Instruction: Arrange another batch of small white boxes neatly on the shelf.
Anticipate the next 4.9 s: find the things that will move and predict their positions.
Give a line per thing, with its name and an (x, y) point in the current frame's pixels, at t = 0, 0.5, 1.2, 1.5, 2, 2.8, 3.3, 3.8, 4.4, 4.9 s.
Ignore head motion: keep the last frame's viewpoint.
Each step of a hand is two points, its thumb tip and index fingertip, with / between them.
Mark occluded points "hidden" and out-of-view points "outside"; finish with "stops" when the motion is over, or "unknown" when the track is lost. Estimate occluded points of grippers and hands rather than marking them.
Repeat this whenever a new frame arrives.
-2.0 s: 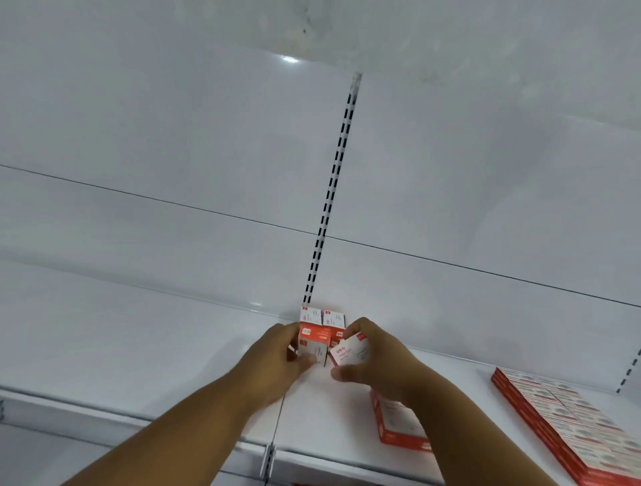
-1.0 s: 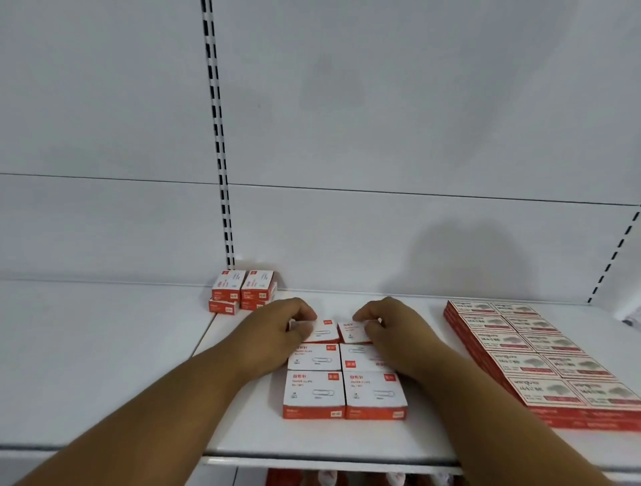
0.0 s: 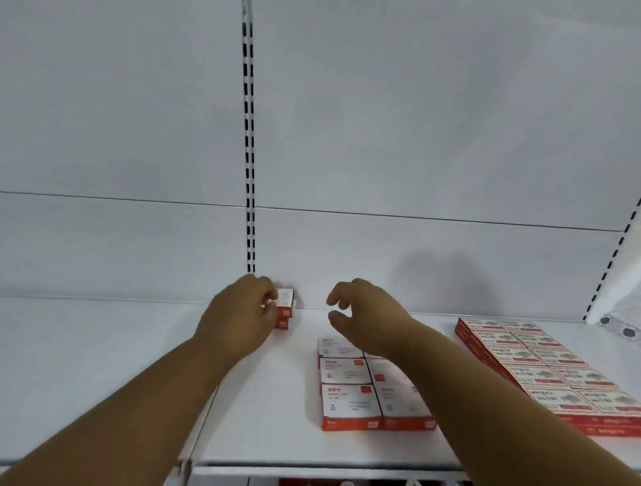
small white and red paper clip box: (249, 296) (245, 293) (298, 312) (334, 321) (340, 329) stops
small white and red paper clip box: (284, 300) (275, 296) (367, 306) (385, 322) (370, 329) hidden hidden hidden (371, 331) (371, 331)
small white and red paper clip box: (251, 318) (251, 318) (251, 318) (251, 318) (251, 318) (259, 305) (264, 297) (256, 278) (312, 298) (340, 312)
small white and red paper clip box: (281, 323) (281, 323) (281, 323) (281, 323) (281, 323) (281, 323) (281, 317) (299, 289) (377, 306) (365, 315)
left hand: (271, 300)/(273, 299) (238, 297)/(235, 307) (281, 314)/(290, 302) (320, 310)/(321, 305) (329, 318)/(330, 311) (270, 296)/(261, 288) (263, 303)/(262, 288) (264, 279)/(253, 257) (308, 298)/(308, 286) (329, 303)/(336, 308)
right hand: (329, 310)/(326, 300) (278, 303)/(285, 308) (370, 303)/(376, 282) (393, 314)/(389, 306) (384, 323)/(377, 316) (345, 305)/(347, 298) (285, 311)/(283, 298) (304, 285)/(303, 273) (383, 297)/(380, 294) (375, 304)/(373, 304)

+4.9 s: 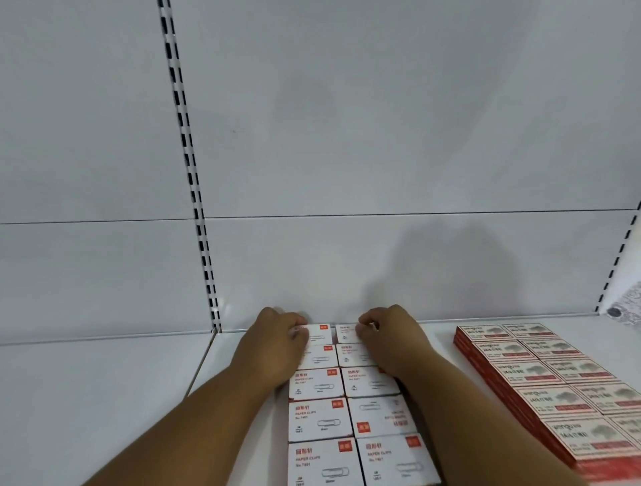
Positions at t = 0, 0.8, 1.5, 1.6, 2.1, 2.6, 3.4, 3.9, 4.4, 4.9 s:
left hand: (304, 324)/(314, 328) (303, 325)/(304, 327) (305, 325)/(302, 318) (305, 324)/(296, 314) (288, 326)/(274, 349) (292, 329)/(281, 358) (297, 354)/(289, 367) (305, 377)/(285, 403) (302, 375)/(284, 410) (286, 354)/(272, 392)
right hand: (358, 320)/(358, 318) (353, 326)/(361, 324) (352, 324)/(355, 325) (347, 325)/(346, 323) (367, 325)/(380, 340) (365, 328)/(377, 349) (375, 351)/(388, 369) (383, 370)/(406, 398) (383, 366)/(404, 399) (387, 348)/(402, 371)

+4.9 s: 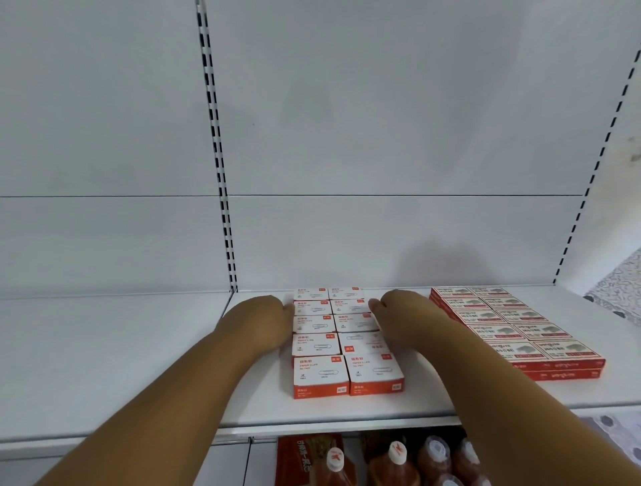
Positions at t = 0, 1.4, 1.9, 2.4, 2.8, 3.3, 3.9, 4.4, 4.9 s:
left hand: (293, 299)/(282, 327) (298, 322)/(287, 347) (339, 376)/(330, 330) (334, 383)/(330, 332) (332, 385)/(319, 340) (329, 385)/(315, 341) (285, 291)/(294, 294) (297, 296)/(315, 305) (292, 264)/(293, 274)
right hand: (372, 298)/(384, 318) (370, 318)/(382, 338) (355, 371)/(350, 325) (349, 392)/(341, 343) (365, 391)/(365, 357) (362, 387)/(363, 351) (385, 278)/(372, 287) (373, 276)/(361, 290) (374, 256)/(364, 274)

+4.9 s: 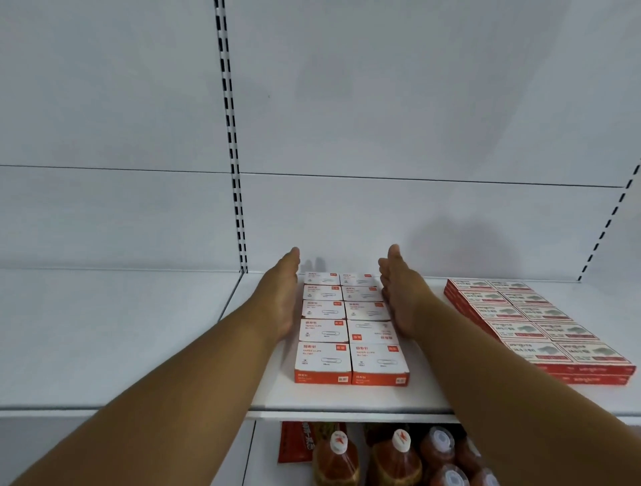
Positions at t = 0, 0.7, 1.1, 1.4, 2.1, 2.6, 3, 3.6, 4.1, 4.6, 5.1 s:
left hand: (304, 248)/(305, 258) (313, 256)/(324, 264) (323, 270)/(319, 257) (331, 279)/(336, 274) (331, 280)/(336, 273) (308, 285)/(299, 305) (310, 290)/(305, 303) (316, 301)/(297, 324) (320, 301)/(295, 327) (340, 361)/(333, 333) (368, 352)/(366, 332)
right hand: (390, 244)/(378, 262) (381, 248)/(364, 268) (357, 275)/(351, 278) (353, 283)/(349, 277) (354, 282)/(348, 279) (370, 287)/(385, 300) (373, 287)/(385, 303) (374, 302)/(395, 324) (371, 304)/(400, 325) (364, 354)/(377, 335) (386, 329)/(402, 352)

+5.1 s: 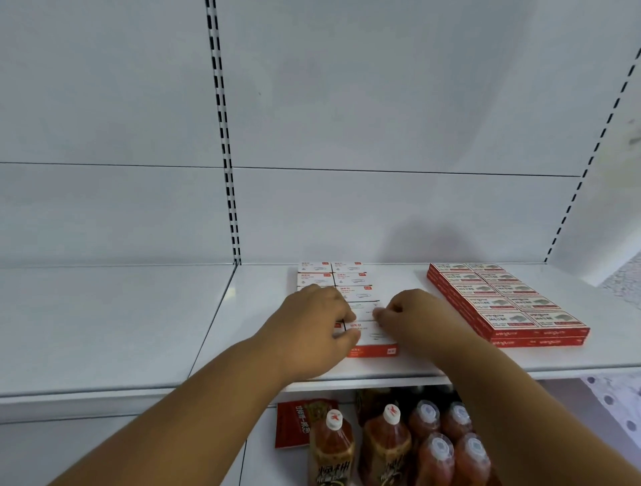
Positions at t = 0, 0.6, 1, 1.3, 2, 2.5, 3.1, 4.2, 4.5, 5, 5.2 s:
small white and red paper clip box: (365, 311) (379, 278) (371, 280) (368, 313) (363, 311) stops
left hand: (362, 326)/(358, 310) (352, 287)/(347, 241) (354, 287)/(343, 265) (368, 350)/(343, 285) (346, 342)/(342, 304) (345, 343)/(343, 307) (311, 307)/(294, 331) (300, 305)/(290, 328) (301, 277)/(287, 301) (302, 279)/(291, 301) (304, 267)/(293, 287)
right hand: (377, 307)/(391, 327) (385, 254)/(393, 244) (384, 276)/(384, 270) (381, 300)/(383, 294) (371, 353)/(374, 331) (367, 354)/(365, 329) (375, 299)/(393, 323) (375, 298)/(387, 317) (371, 277)/(384, 287) (369, 275)/(378, 285) (361, 269)/(372, 281)

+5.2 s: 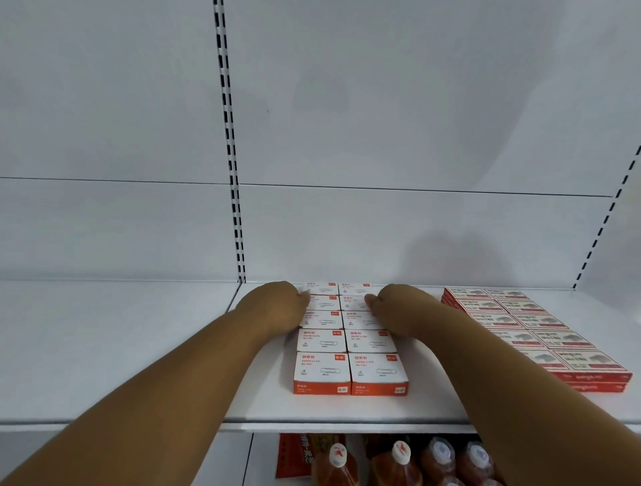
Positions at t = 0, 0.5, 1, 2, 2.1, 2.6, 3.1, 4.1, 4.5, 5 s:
small white and red paper clip box: (357, 289) (357, 289) (357, 289) (345, 286) (344, 286) (344, 285) (350, 285) stops
left hand: (308, 290)/(297, 310) (311, 297)/(301, 313) (310, 298)/(303, 314) (324, 282)/(328, 279) (324, 282)/(328, 279) (324, 281)/(328, 278) (308, 295)/(296, 316) (320, 290)/(309, 289) (336, 314)/(338, 292) (336, 315)/(338, 294)
right hand: (369, 293)/(381, 305) (370, 289)/(382, 305) (369, 290)/(380, 305) (351, 283)/(349, 285) (349, 284)/(350, 286) (347, 284)/(353, 288) (372, 293)/(387, 309) (360, 304)/(370, 298) (349, 319)/(343, 300) (349, 315)/(345, 301)

